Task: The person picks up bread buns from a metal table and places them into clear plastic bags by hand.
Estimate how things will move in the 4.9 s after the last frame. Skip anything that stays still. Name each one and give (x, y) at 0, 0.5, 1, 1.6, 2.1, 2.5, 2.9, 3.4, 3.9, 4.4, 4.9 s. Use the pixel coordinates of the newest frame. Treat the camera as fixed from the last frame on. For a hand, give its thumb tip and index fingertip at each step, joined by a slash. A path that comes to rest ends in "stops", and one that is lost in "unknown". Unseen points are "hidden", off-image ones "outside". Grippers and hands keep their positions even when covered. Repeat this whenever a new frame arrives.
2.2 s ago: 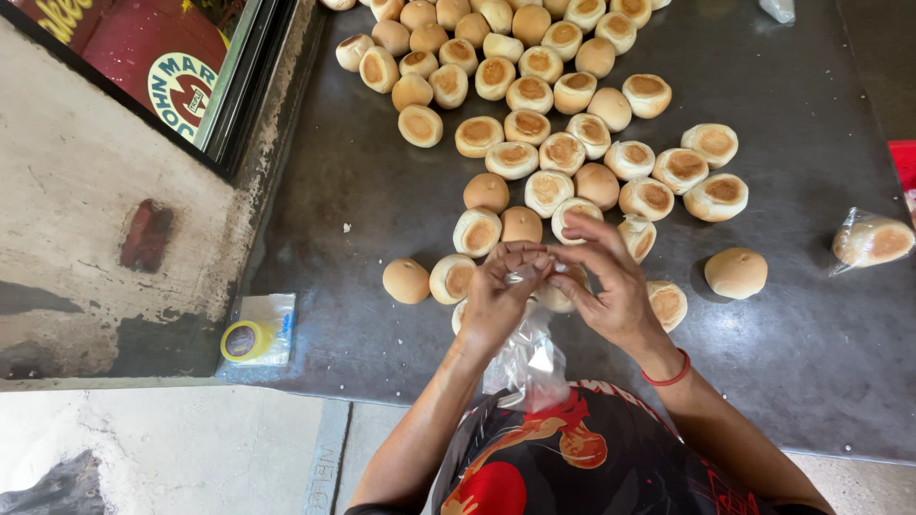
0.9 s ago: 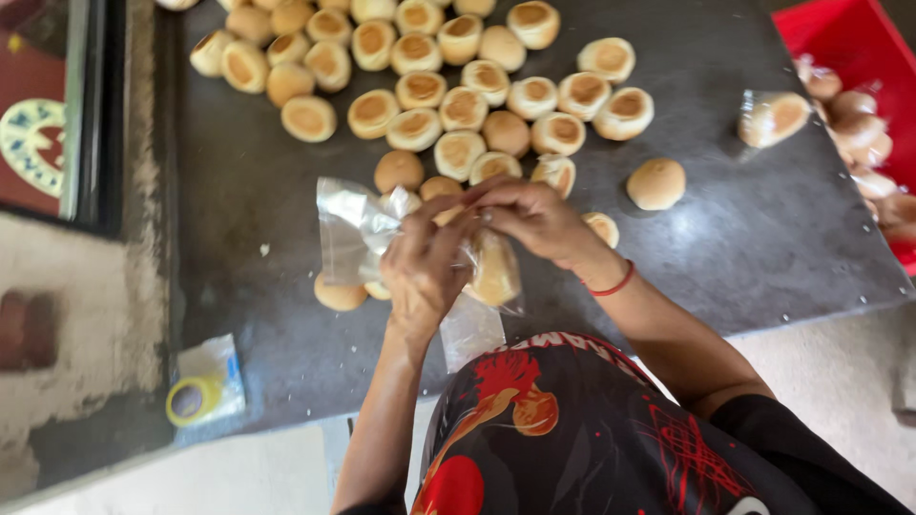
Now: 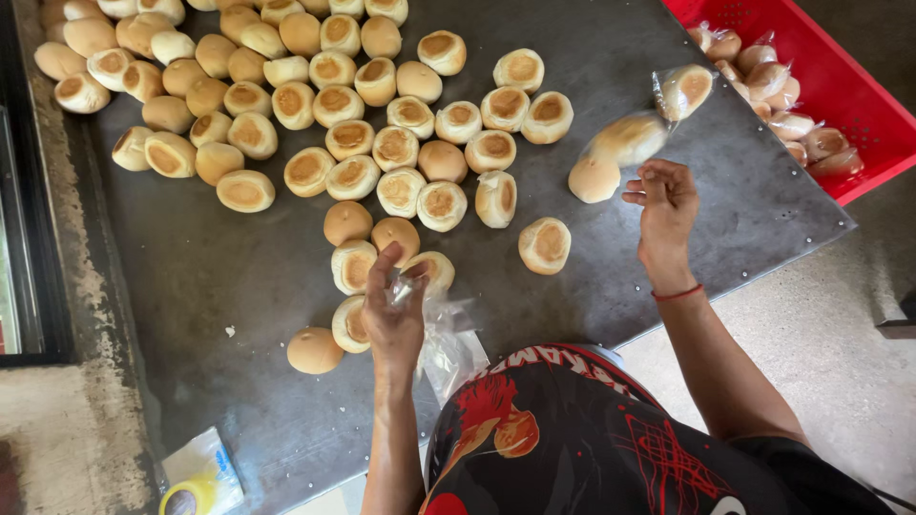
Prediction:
bunch of clear plastic bags: (441, 332) (450, 303) (454, 325) (451, 318) (444, 309) (377, 292) (391, 293) (359, 334) (369, 339) (335, 348) (415, 372)
bun in clear plastic bag: (627, 142) (666, 130) stops
round bread bun: (544, 245) (544, 245) (544, 245) (544, 245) (544, 245) (529, 236) (520, 209) (457, 250) (430, 284) (438, 326) (462, 345)
left hand: (429, 278)/(403, 247) (430, 261)/(422, 247) (445, 285)/(441, 278) (439, 260)/(439, 260) (441, 274)/(445, 272) (425, 277)/(402, 264) (424, 290)/(416, 260) (407, 308)/(409, 268) (423, 310)/(395, 256) (405, 333)/(406, 297) (421, 308)/(418, 306)
right hand: (647, 174)/(643, 170) (484, 239)/(473, 239) (461, 255)/(470, 210) (464, 228)/(457, 228) (451, 275)/(451, 269) (508, 261)/(509, 223) (532, 216)/(535, 183) (468, 278)/(470, 200) (461, 315)/(423, 265) (482, 294)/(478, 288) (483, 281)/(482, 280)

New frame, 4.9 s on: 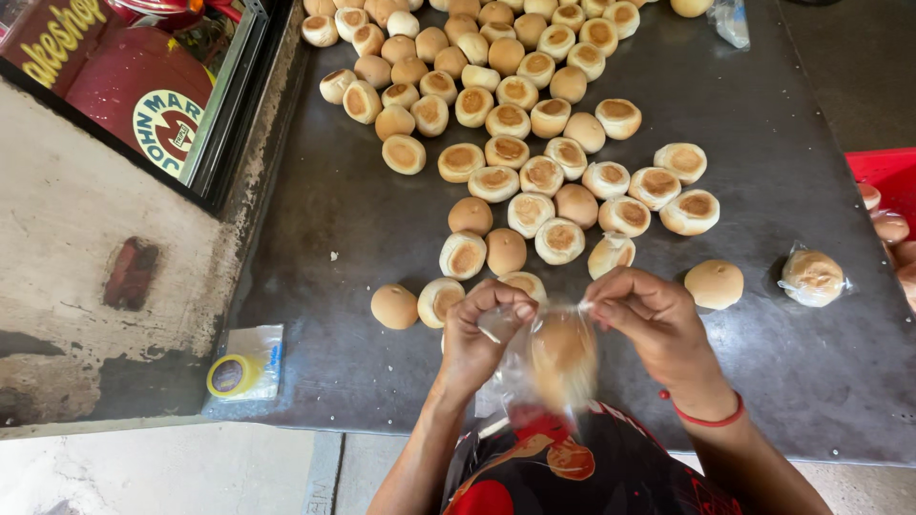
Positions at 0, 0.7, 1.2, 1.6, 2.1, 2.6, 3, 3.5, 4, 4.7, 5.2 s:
bunch of clear plastic bags: (504, 365) (495, 399) (435, 307) (521, 376) (489, 372) (437, 310) (504, 384) (531, 378) (527, 364) (559, 351) (555, 348)
round bread bun: (563, 358) (569, 375) (541, 333) (540, 330) (515, 322) (545, 373) (546, 345) (553, 327) (690, 314) (852, 254) (852, 254)
left hand: (534, 314)/(531, 311) (544, 340)/(553, 323) (531, 323)/(530, 300) (538, 308)/(536, 302) (512, 315)/(510, 299) (531, 337)/(534, 313) (526, 314)/(525, 304) (546, 313)/(545, 310) (554, 327)/(537, 284) (550, 306)/(549, 299) (550, 316)/(547, 315)
right hand: (603, 313)/(604, 313) (558, 312)/(555, 307) (553, 305)/(541, 297) (542, 307)/(542, 299) (534, 336)/(528, 330) (552, 309)/(547, 304) (541, 330)/(533, 313) (559, 317)/(553, 299) (749, 304)/(749, 298) (621, 301)/(619, 311) (612, 290)/(621, 296)

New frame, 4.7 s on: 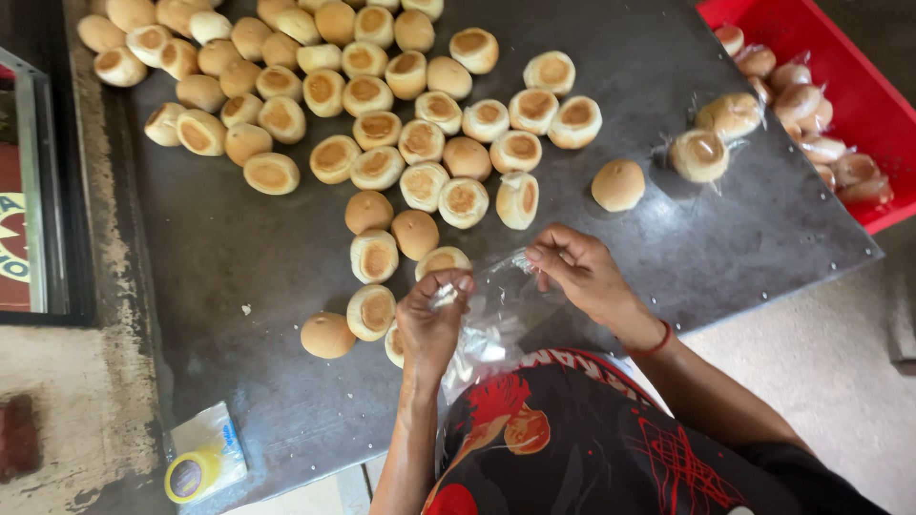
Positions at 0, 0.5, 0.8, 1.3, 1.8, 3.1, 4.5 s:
bunch of clear plastic bags: (490, 322) (486, 319) (488, 317) (485, 332) (488, 324) (391, 346) (407, 357)
round bread bun: (618, 185) (618, 185) (618, 185) (618, 185) (618, 185) (476, 280) (471, 251)
left hand: (466, 281)/(464, 273) (471, 289)/(469, 288) (474, 297)/(469, 293) (480, 292)/(472, 293) (479, 302)/(461, 284) (464, 317)/(451, 262) (438, 286)/(440, 279)
right hand: (531, 251)/(533, 261) (521, 242)/(532, 244) (528, 235)/(537, 236) (504, 266)/(518, 245) (540, 217)/(559, 180) (483, 275)/(461, 245) (483, 284)/(484, 280)

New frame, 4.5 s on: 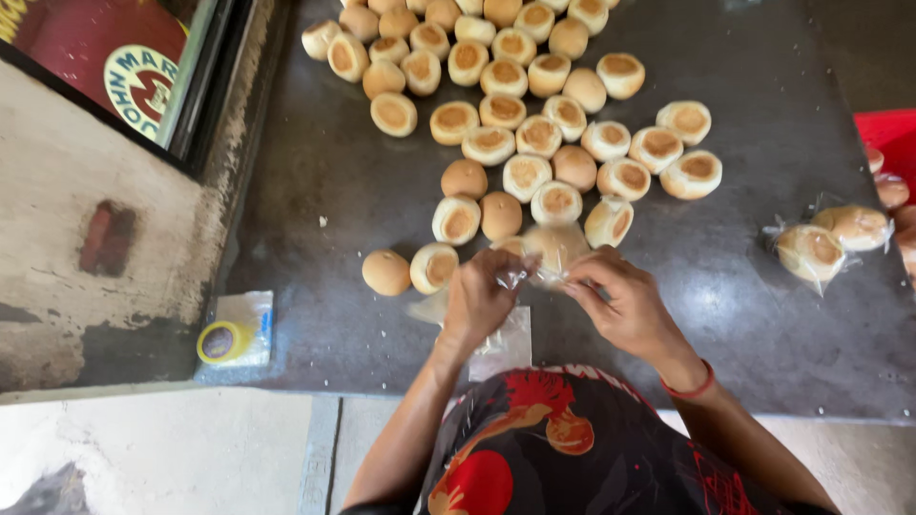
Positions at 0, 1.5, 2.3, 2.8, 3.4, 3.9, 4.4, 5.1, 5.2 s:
bunch of clear plastic bags: (465, 322) (515, 341) (531, 328) (541, 299) (540, 303) (532, 317) (488, 292) (511, 294) (462, 248)
round bread bun: (554, 250) (580, 294) outside hidden hidden hidden hidden hidden hidden
round bread bun: (608, 223) (608, 223) (608, 223) (608, 223) (608, 223) (608, 223) (613, 205) (561, 216) (555, 214)
left hand: (518, 269)/(522, 263) (531, 267)/(529, 261) (524, 276)/(515, 248) (544, 237)/(538, 221) (520, 257)/(524, 244) (522, 262)/(518, 252) (484, 263)/(496, 232) (533, 235)/(525, 185) (539, 232)/(541, 188)
right hand: (568, 279)/(570, 276) (619, 278)/(614, 278) (782, 242)/(775, 239) (607, 233)/(600, 230) (608, 229)/(607, 234) (545, 262)/(543, 257) (592, 219)/(626, 185) (554, 242)/(572, 196) (551, 249)/(550, 197)

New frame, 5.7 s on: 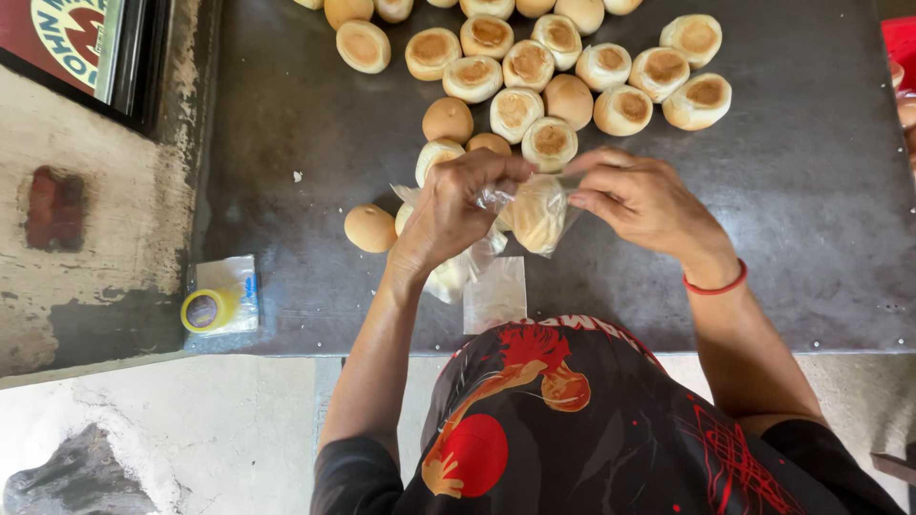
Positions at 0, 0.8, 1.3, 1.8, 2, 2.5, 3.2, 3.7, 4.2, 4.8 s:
bunch of clear plastic bags: (455, 257) (512, 284) (492, 262) (432, 174) (433, 150) (515, 281) (509, 284) (446, 193) (526, 293) (583, 274)
round bread bun: (538, 215) (547, 195) (528, 210) (552, 230) (550, 223) (550, 209) (565, 234) (567, 218) (574, 229) outside
left hand: (495, 204)/(528, 171) (529, 209)/(516, 198) (525, 162)/(533, 168) (544, 209)/(546, 187) (540, 211)/(559, 184) (545, 182)/(547, 180) (546, 188)/(551, 183) (558, 205)/(554, 186) (550, 209)/(544, 206) (584, 248)/(615, 220)
right hand: (578, 202)/(574, 193) (596, 179)/(596, 176) (549, 208)/(548, 199) (560, 177)/(557, 171) (563, 182)/(557, 178) (564, 179)/(559, 174) (560, 172)/(562, 166) (565, 198)/(561, 185) (584, 230)/(586, 220) (630, 242)/(624, 225)

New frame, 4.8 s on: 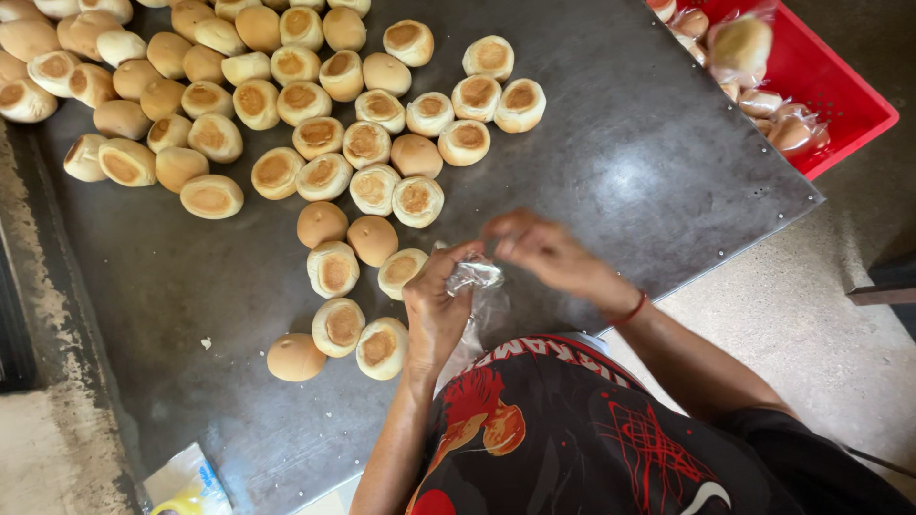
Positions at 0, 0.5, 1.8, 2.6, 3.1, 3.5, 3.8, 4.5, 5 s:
bunch of clear plastic bags: (472, 303) (429, 302) (420, 313) (409, 311) (365, 312) (394, 323) (393, 326) (390, 319) (390, 339)
round bread bun: (740, 50) (720, 105) (720, 105) (720, 105) hidden hidden hidden hidden hidden
round bread bun: (520, 104) (520, 104) (520, 104) (520, 104) (522, 97) (515, 100) (513, 101) (488, 99) (488, 99)
left hand: (462, 279)/(472, 244) (413, 240)/(415, 234) (407, 242)/(402, 236) (379, 291)/(362, 279) (350, 307)/(350, 301) (350, 305)/(350, 298) (353, 305)/(354, 297) (340, 312)/(342, 293) (339, 316)/(312, 294)
right hand: (503, 249)/(492, 235) (494, 194)/(499, 202) (465, 225)/(478, 172) (434, 277)/(424, 266) (502, 126)/(487, 114) (494, 128)/(490, 118) (494, 128)/(492, 121) (508, 114)/(506, 117) (458, 135)/(461, 121)

